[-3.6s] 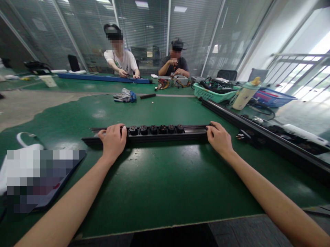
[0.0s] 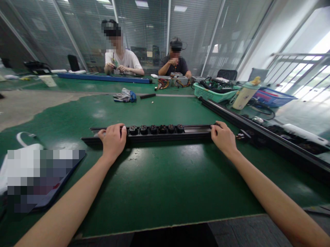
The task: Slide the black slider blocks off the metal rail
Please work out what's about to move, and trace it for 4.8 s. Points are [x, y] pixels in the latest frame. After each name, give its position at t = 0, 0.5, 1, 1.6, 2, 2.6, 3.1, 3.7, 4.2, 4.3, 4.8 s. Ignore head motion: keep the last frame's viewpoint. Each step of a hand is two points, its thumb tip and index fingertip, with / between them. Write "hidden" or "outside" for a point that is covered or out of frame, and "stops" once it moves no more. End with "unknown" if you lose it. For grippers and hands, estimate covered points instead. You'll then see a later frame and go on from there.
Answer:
black slider block: [216, 129] [217, 129] [218, 130] [219, 130] [220, 130] [221, 130] [223, 130] [226, 130] hidden hidden hidden
right hand: [212, 128]/[210, 129] [213, 127]/[211, 129] [214, 127]/[212, 129] [216, 127]/[213, 129] [216, 127]/[214, 129] [218, 126]/[215, 129] [220, 126]/[217, 128] [224, 126]/[222, 127] [226, 124]/[221, 128] [226, 124]/[222, 129] [229, 124]/[233, 131]

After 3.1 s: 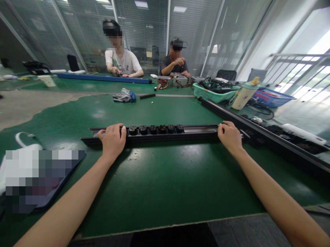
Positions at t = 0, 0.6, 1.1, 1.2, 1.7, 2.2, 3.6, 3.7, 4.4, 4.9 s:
black slider block: [223, 130] [226, 130] hidden hidden hidden [236, 133] stops
right hand: [220, 126]/[217, 128] [224, 126]/[221, 127] [225, 124]/[221, 128] [226, 124]/[222, 129] [228, 124]/[232, 131] [182, 138]/[179, 126] [181, 130]/[174, 126] [181, 131]/[174, 126] [183, 130]/[176, 126] [183, 131]/[176, 126]

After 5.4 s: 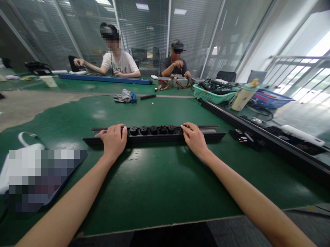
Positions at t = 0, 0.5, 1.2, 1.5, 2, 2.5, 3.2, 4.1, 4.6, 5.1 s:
black slider block: [185, 130] [188, 130] [189, 130] [190, 131] [192, 131] [195, 131] [196, 130] stops
right hand: [185, 131]/[178, 127] [187, 130]/[181, 127] [186, 129]/[182, 129] [187, 129]/[182, 129] [189, 128]/[185, 130] [191, 128]/[187, 130] [193, 128]/[189, 130] [193, 129]/[189, 130] stops

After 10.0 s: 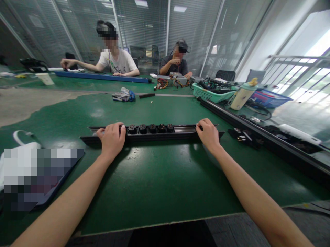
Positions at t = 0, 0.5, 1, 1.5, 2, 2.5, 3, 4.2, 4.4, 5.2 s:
black slider block: [201, 128] [202, 128] [202, 128] [203, 128] [205, 128] [205, 127] [206, 127] [208, 128] stops
right hand: [198, 126]/[196, 129] [199, 126]/[197, 128] [200, 126]/[197, 128] [200, 126]/[198, 128] [204, 126]/[201, 128] [203, 126]/[201, 127] [203, 127]/[201, 124] [207, 126]/[202, 127] [207, 127]/[202, 128] [209, 126]/[205, 127]

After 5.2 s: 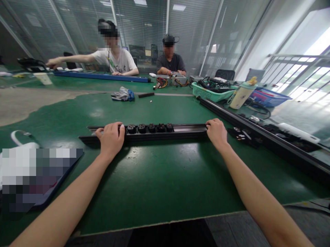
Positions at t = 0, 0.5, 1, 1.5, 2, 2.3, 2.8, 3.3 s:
black slider block: [209, 127] [211, 127] [213, 127] [215, 127] [215, 127] [216, 127] [218, 127] [220, 127]
right hand: [209, 126]/[204, 126] [211, 126]/[205, 126] [213, 126]/[207, 126] [215, 126]/[210, 126] [216, 126]/[210, 126] [216, 126]/[211, 126] [218, 126]/[213, 126] [220, 127]/[215, 125]

